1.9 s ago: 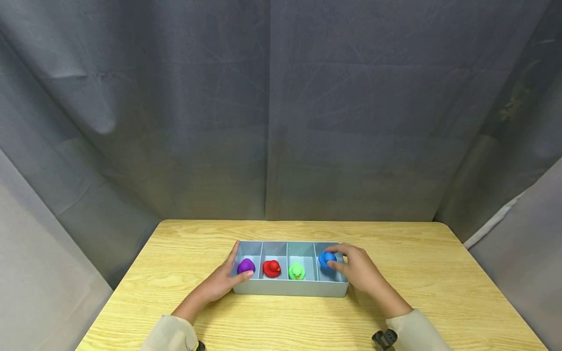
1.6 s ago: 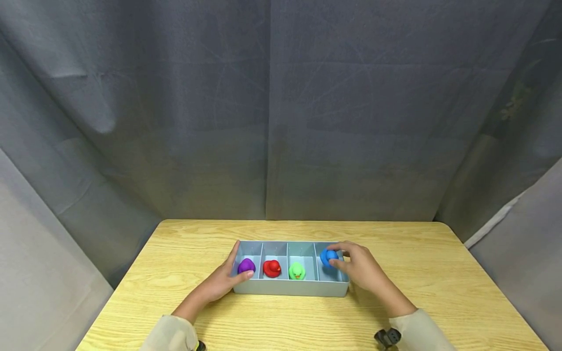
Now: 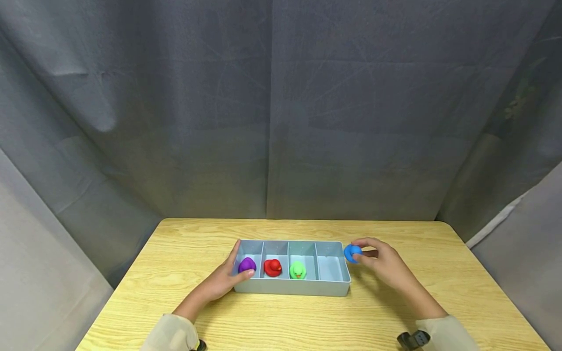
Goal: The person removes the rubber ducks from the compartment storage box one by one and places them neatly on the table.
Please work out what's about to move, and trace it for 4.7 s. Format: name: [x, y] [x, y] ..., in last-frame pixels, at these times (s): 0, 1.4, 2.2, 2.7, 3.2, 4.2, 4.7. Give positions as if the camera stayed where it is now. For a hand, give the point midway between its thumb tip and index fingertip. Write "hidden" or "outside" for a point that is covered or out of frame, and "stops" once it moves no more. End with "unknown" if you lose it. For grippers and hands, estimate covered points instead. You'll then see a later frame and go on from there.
blue rubber duck: [352, 253] [359, 267] [360, 268] [361, 268] [361, 268] hidden hidden
right hand: [358, 248] [365, 260] [365, 262] [365, 257] [361, 251] [333, 251] [322, 254]

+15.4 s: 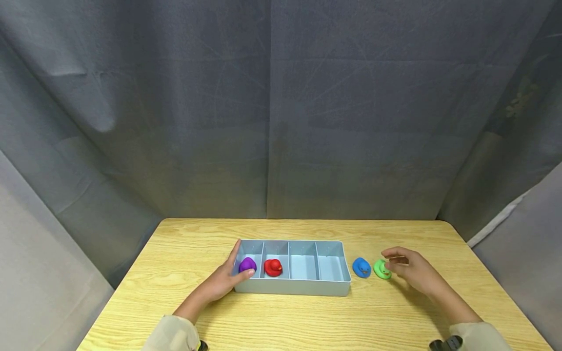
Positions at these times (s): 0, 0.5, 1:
right hand: [388, 256] [377, 251] [362, 249]

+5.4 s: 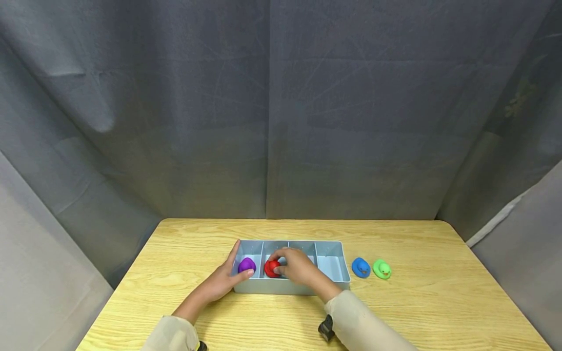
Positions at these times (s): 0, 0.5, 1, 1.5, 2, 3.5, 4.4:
red rubber duck: [272, 268] [272, 267] [273, 264] [275, 260] [277, 257] [296, 255] [309, 254]
right hand: [281, 264] [280, 262] [280, 259] [282, 256] [285, 254] [303, 251] [316, 251]

